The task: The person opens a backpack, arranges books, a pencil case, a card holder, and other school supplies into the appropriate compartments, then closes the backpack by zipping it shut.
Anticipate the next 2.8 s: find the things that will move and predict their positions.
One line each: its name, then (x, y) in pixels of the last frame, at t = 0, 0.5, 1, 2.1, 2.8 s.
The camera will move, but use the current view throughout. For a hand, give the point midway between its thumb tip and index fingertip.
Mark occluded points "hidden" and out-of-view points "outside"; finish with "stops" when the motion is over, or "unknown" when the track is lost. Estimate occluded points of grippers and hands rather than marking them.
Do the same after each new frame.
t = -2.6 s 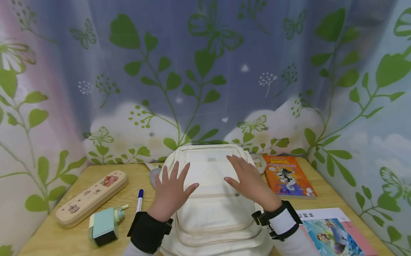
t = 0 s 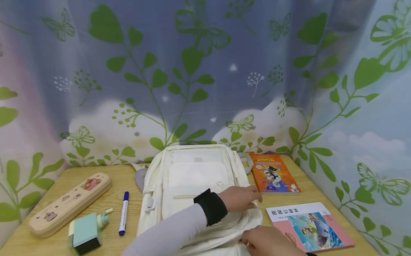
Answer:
left hand: (254, 204) (243, 235) (240, 240) (162, 240) (150, 233)
right hand: (243, 244) (245, 227) unknown

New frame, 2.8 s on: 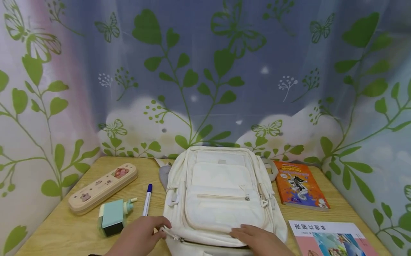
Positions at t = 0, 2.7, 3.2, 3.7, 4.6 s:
orange cartoon book: (300, 186) hidden (321, 160) (301, 200) (211, 207)
left hand: (171, 227) (214, 206) (214, 199) (213, 186) (214, 180)

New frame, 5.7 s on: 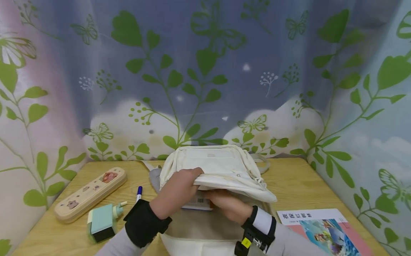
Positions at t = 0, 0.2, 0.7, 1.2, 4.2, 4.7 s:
pink and white textbook: (322, 233) (322, 233) (322, 233) (315, 228) hidden hidden
left hand: (203, 178) (203, 176) (200, 181) (200, 188) (202, 171) (202, 175)
right hand: (203, 190) (204, 198) (278, 239) (303, 234) unknown

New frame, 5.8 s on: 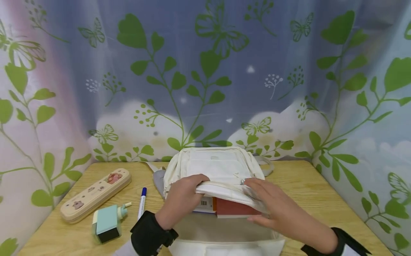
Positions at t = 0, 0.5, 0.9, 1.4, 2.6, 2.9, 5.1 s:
left hand: (208, 182) (207, 196) (164, 176) (98, 178) (166, 208) (166, 213) outside
right hand: (244, 196) (231, 196) (233, 196) (232, 198) (197, 205) (173, 198) (211, 250)

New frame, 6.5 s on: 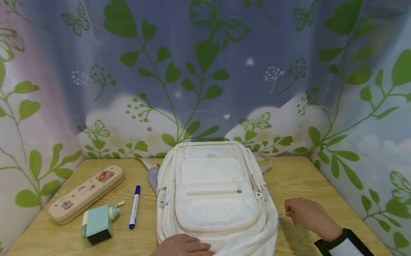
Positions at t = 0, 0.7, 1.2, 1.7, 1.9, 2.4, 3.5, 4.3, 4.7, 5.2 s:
left hand: (210, 255) (208, 253) (208, 231) (229, 196) (230, 197) unknown
right hand: (282, 213) (264, 186) (261, 185) (261, 193) (268, 196) (276, 235) (228, 229) (226, 228) (231, 228) (232, 226)

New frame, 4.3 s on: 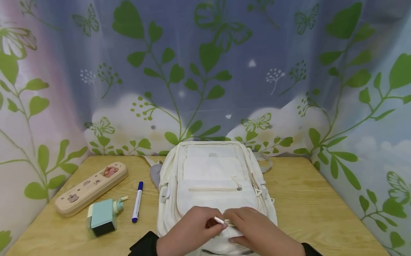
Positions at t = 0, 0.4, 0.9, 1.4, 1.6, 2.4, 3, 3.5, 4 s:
left hand: (227, 223) (217, 226) (175, 216) (166, 180) (168, 174) (188, 200) (208, 182) (190, 175) (114, 204)
right hand: (226, 223) (230, 224) (232, 222) (233, 222) (234, 229) (229, 227) (232, 186) (231, 172) (232, 173)

